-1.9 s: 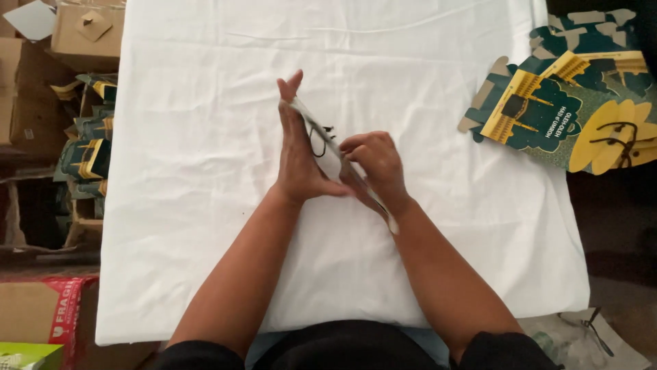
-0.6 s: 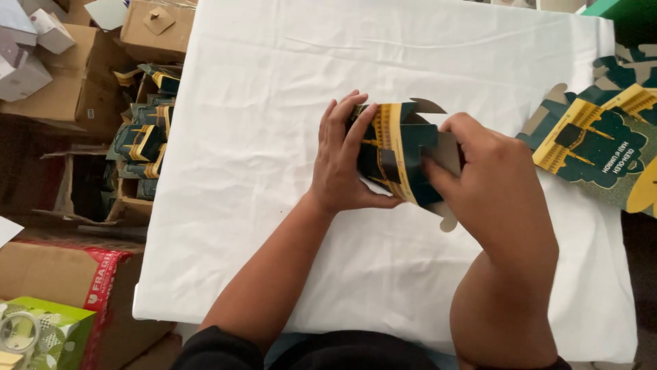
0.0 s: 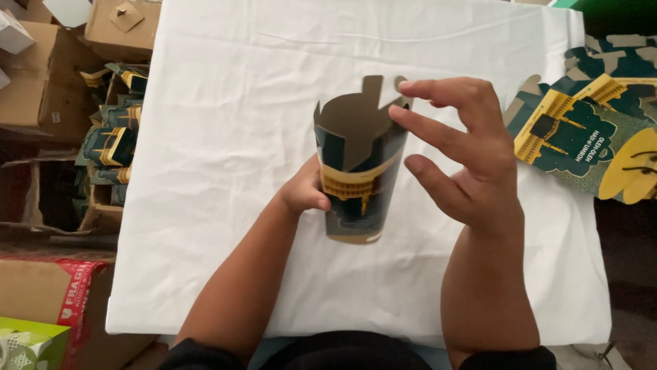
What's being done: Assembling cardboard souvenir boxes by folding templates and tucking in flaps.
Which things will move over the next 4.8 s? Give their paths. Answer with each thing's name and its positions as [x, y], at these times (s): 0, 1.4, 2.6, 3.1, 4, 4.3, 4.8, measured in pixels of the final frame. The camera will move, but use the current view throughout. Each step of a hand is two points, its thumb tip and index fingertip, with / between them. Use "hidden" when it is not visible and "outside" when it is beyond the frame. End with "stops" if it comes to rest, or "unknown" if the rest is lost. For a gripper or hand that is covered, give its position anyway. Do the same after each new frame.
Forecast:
green and gold cardboard souvenir box: [358, 170] [353, 126] [365, 133] [364, 148] [372, 176] [378, 177] [387, 183]
left hand: [329, 206]/[372, 145] [384, 149]/[304, 96] [353, 153]/[350, 141] [358, 175]/[362, 144] [383, 195]/[365, 184] [384, 198]/[377, 190] [383, 203]/[380, 194]
right hand: [411, 152]/[391, 113] [376, 123]/[375, 131] [390, 154]/[404, 117] [401, 164]/[376, 144] [421, 185]/[410, 171] [412, 189]/[420, 175] [399, 199]/[397, 178]

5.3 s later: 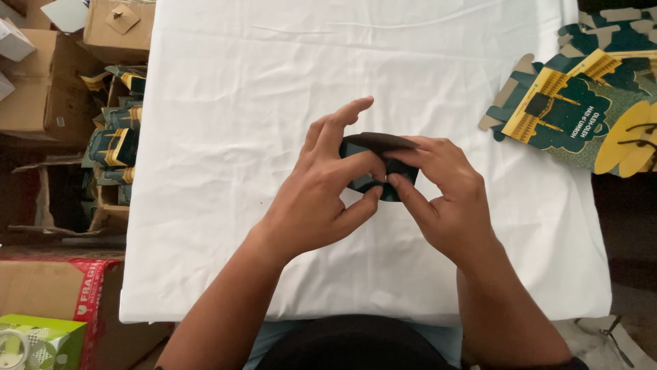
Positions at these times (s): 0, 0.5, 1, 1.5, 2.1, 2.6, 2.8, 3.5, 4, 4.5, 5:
green and gold cardboard souvenir box: [382, 166] [377, 169] [380, 149] [371, 153] [373, 160] [364, 161] [370, 167] [372, 180] [377, 181] [371, 176] [370, 176]
left hand: [374, 189]/[379, 184] [381, 187]/[379, 178] [381, 161]/[365, 168] [375, 178]/[360, 120] [357, 183]/[346, 160] [358, 188]/[349, 146] [360, 192]/[359, 157] [357, 200]/[360, 169] [367, 202]/[362, 168] [361, 195]/[361, 165] [355, 193]/[366, 170]
right hand: [395, 173]/[388, 154] [402, 171]/[385, 152] [390, 191]/[401, 142] [388, 177]/[388, 148] [373, 178]/[375, 152] [366, 191]/[371, 187] [365, 193]/[366, 180] [357, 195]/[366, 178] [376, 176]/[381, 176] [378, 177]/[378, 181] [377, 185]/[376, 183]

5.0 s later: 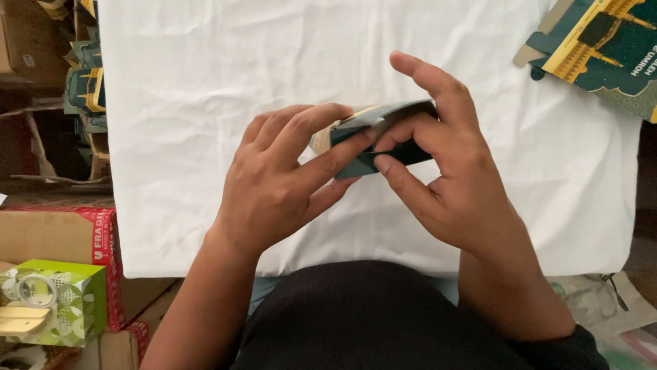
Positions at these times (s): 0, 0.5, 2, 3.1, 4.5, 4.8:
green and gold cardboard souvenir box: [374, 141] [372, 145] [370, 152] [369, 159] [409, 118] [424, 124]
left hand: [356, 158]/[368, 134] [335, 175]/[323, 129] [405, 198]/[399, 133] [396, 197]/[394, 167] [398, 189]/[395, 149] [399, 205]/[396, 143]
right hand: [381, 153]/[380, 151] [383, 181]/[409, 112] [398, 194]/[418, 119] [410, 157]/[412, 154] [454, 201]/[480, 127] [467, 192]/[480, 127]

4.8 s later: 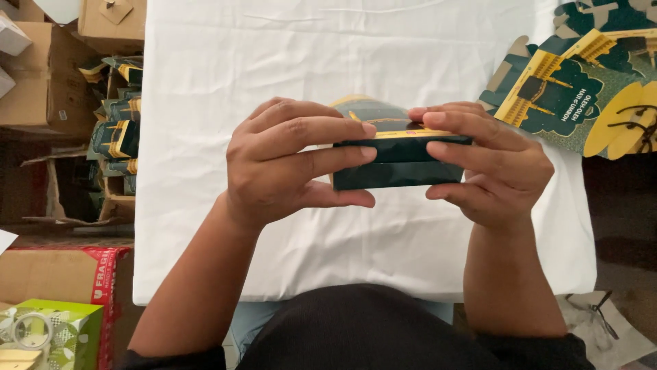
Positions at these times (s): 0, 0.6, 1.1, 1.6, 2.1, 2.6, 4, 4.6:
green and gold cardboard souvenir box: [390, 144] [382, 95] [338, 150] [344, 158] [344, 160] [342, 159] [350, 159] [352, 159]
left hand: [375, 199]/[370, 154] [316, 155]/[294, 115] [360, 185]/[301, 113] [350, 189]/[323, 127] [348, 187]/[323, 135] [349, 185]/[323, 138] [339, 175]/[340, 151] [341, 173]/[328, 121]
right hand: [428, 196]/[432, 148] [401, 143]/[434, 99] [360, 168]/[378, 127] [391, 187]/[373, 148] [428, 138]/[421, 139] [347, 184]/[353, 159] [377, 167]/[378, 148] [371, 173]/[388, 116]

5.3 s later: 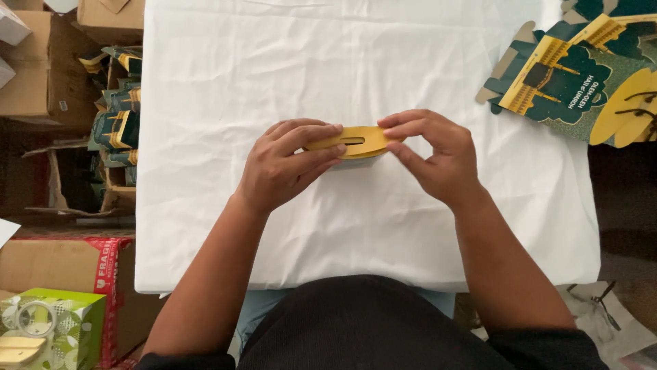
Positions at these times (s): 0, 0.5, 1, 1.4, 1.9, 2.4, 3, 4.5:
green and gold cardboard souvenir box: [352, 146] [357, 148] [356, 149] [356, 150] [366, 159] [353, 174] [368, 172] [179, 124]
left hand: [340, 157]/[342, 154] [343, 156]/[342, 151] [347, 163]/[350, 158] [355, 154]/[359, 158] [351, 158]/[360, 168] [334, 153]/[337, 137] [303, 104]/[322, 117] [211, 150]/[194, 139]
right hand: [385, 143]/[385, 133] [388, 137]/[371, 123] [387, 144]/[366, 139] [359, 147]/[365, 148] [375, 155]/[387, 121] [425, 126]/[389, 115] [436, 103]/[420, 114] [349, 209]/[342, 190]

